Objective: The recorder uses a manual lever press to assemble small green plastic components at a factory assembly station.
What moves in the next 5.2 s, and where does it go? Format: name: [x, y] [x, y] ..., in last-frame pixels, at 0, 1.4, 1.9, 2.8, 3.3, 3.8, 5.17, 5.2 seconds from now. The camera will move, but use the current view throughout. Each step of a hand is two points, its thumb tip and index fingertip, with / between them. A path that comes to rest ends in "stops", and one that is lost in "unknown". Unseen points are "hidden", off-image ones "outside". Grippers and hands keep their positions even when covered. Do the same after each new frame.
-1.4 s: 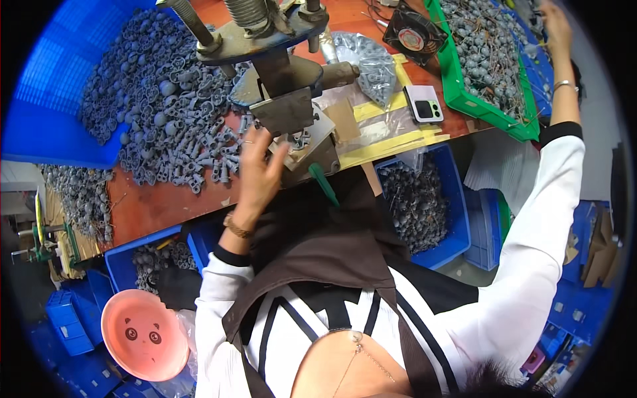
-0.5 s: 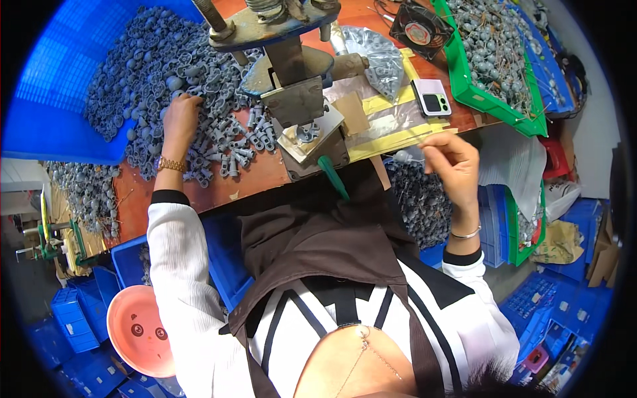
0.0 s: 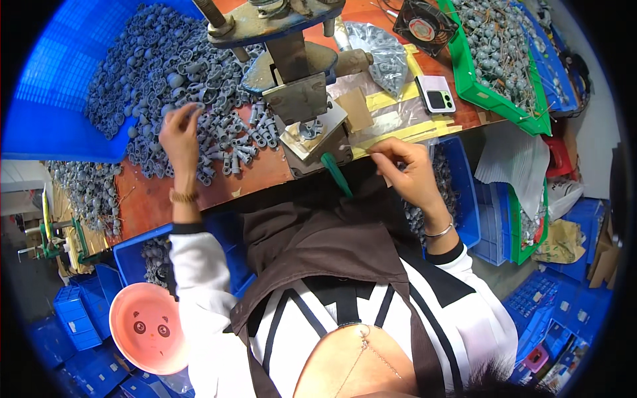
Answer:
gray plastic half shell: [197, 107] [302, 157] [302, 157] [302, 158] [324, 161] [306, 138] stops
left hand: [202, 114]/[201, 105] [300, 163]/[296, 151] [301, 167]/[296, 153] [300, 167]/[296, 153] [290, 177]/[295, 161] [308, 154]/[300, 142] [188, 111]/[178, 107] [185, 114]/[176, 110]
right hand: [372, 158]/[376, 160] [325, 187]/[339, 189] [331, 180]/[345, 185] [326, 185]/[339, 189] [335, 155]/[326, 154] [317, 143]/[318, 143] [328, 146]/[334, 140] [328, 149]/[332, 143]

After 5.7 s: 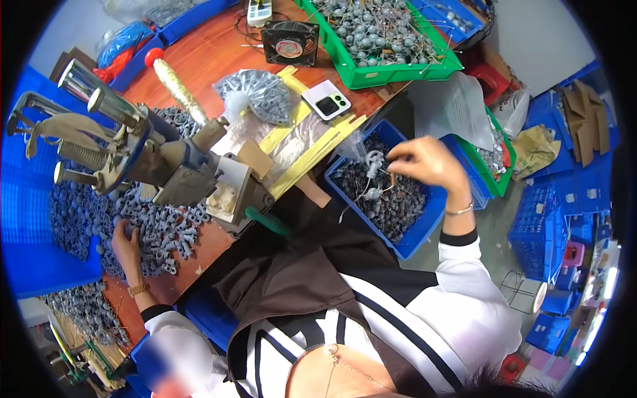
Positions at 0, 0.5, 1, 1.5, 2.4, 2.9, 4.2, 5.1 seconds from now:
gray plastic half shell: hidden [203, 220] [213, 207] [225, 192] stops
gray ball on a wire stem: hidden hidden hidden [325, 156] [322, 186] [320, 201] [308, 202] [313, 200]
gray plastic half shell: hidden hidden hidden hidden [110, 197] [252, 221] [256, 240] [244, 224]
left hand: [134, 230]/[127, 222] [206, 219]/[202, 215] [235, 199]/[232, 190] [135, 194]/[134, 185] [120, 202]/[111, 195] [249, 233]/[242, 215] [250, 244]/[250, 239] [235, 237]/[232, 230]
right hand: [394, 159]/[395, 155] [401, 20]/[405, 23] outside [382, 82]/[371, 76] [281, 217]/[282, 218] [272, 228]/[279, 226] [252, 219]/[250, 236] [256, 215]/[254, 216]

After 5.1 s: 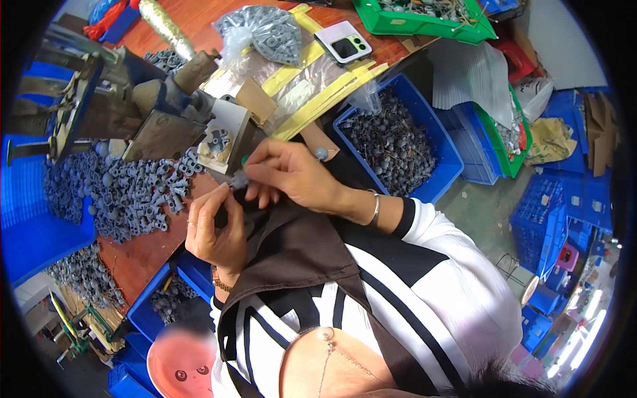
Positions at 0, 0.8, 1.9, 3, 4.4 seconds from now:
gray plastic half shell: [218, 140] [218, 140] hidden [382, 131] hidden
gray ball on a wire stem: [321, 154] hidden [273, 158] [405, 146] hidden
gray plastic half shell: [239, 180] [238, 145] [223, 140] [382, 127] hidden
press lever with red knob: [164, 28] [164, 28] [184, 34] [173, 26] [173, 26]
left hand: [229, 194]/[225, 187] [175, 201]/[168, 198] [228, 152]/[216, 143] [159, 175]/[146, 165] [124, 166]/[121, 154]
right hand: [252, 169]/[251, 170] [250, 142]/[242, 134] [183, 7]/[179, 9] [397, 123]/[398, 115] unknown

